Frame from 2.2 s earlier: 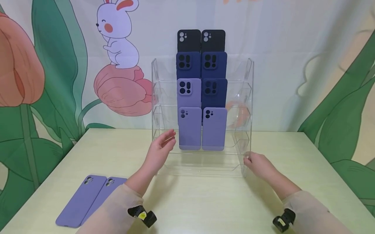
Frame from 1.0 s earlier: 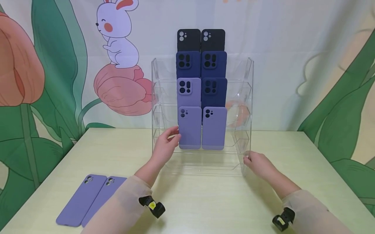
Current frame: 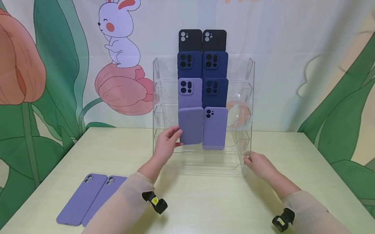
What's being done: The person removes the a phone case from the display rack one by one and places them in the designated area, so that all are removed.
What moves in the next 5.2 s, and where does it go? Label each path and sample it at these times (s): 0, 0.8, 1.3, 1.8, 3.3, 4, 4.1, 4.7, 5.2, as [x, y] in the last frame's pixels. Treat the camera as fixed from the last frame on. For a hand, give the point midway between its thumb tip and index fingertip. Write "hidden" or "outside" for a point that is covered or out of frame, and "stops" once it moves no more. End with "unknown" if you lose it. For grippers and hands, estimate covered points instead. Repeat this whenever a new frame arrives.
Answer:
purple phone case: [191, 126] [189, 136] [187, 151] [182, 158] [163, 181] [154, 187] [154, 187] [150, 192] [145, 198]
left hand: [184, 128] [181, 135] [178, 149] [175, 156] [158, 174] [150, 179] [149, 179] [147, 184] [142, 191]

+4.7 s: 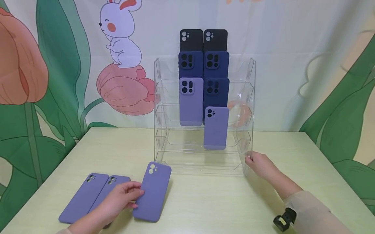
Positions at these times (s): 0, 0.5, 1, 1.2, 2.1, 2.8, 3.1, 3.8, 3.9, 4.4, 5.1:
purple phone case: [152, 192] [146, 197] [139, 203] [137, 203] [134, 204] [134, 183] stops
left hand: [148, 183] [144, 190] [139, 190] [139, 192] [134, 197] [156, 181] [168, 171] [191, 152] [192, 150] [195, 141] [197, 136]

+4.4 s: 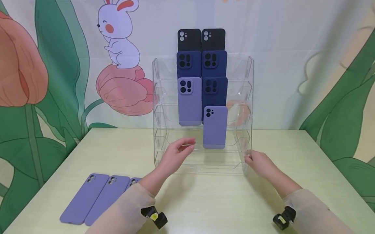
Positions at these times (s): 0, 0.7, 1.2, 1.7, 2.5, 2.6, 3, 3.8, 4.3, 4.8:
purple phone case: [215, 127] [215, 127] [215, 127] [215, 127] [221, 129] [221, 128] [216, 127] [210, 134] [206, 145] [200, 155]
left hand: [194, 141] [196, 136] [199, 133] [203, 132] [210, 133] [210, 132] [206, 132] [201, 138] [197, 148] [191, 156]

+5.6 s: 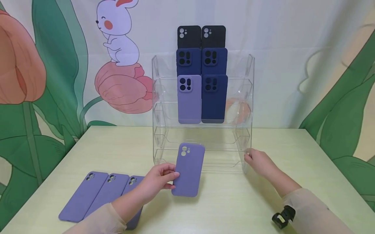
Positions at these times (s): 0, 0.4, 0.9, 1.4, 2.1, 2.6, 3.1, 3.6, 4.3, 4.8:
purple phone case: [189, 170] [181, 178] [168, 190] [163, 201] [160, 205] [160, 207] [158, 206] [156, 204] stops
left hand: [180, 169] [174, 175] [164, 184] [160, 188] [161, 194] [159, 197] [158, 196] [157, 194] [172, 158] [176, 137]

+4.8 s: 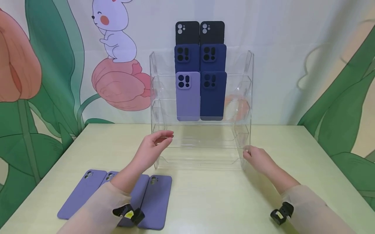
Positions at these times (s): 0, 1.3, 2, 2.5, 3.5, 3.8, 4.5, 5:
lavender phone case with large camera cutout: [188, 96] [188, 96] [188, 98] [185, 94] [189, 114] [191, 128] [189, 158] [188, 174]
left hand: [174, 135] [177, 100] [180, 99] [178, 98] [180, 115] [181, 127] [181, 153] [180, 167]

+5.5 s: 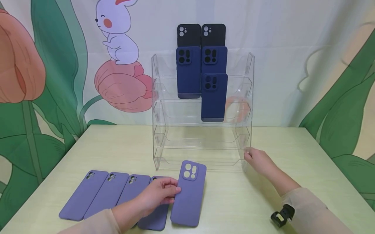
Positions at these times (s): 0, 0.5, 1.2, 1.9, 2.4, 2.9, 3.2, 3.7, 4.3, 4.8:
lavender phone case with large camera cutout: [189, 193] [187, 201] [184, 207] [184, 209] [182, 206] stops
left hand: [181, 182] [180, 189] [183, 194] [183, 194] [181, 190] [182, 184] [187, 165] [192, 136] [194, 122] [194, 112]

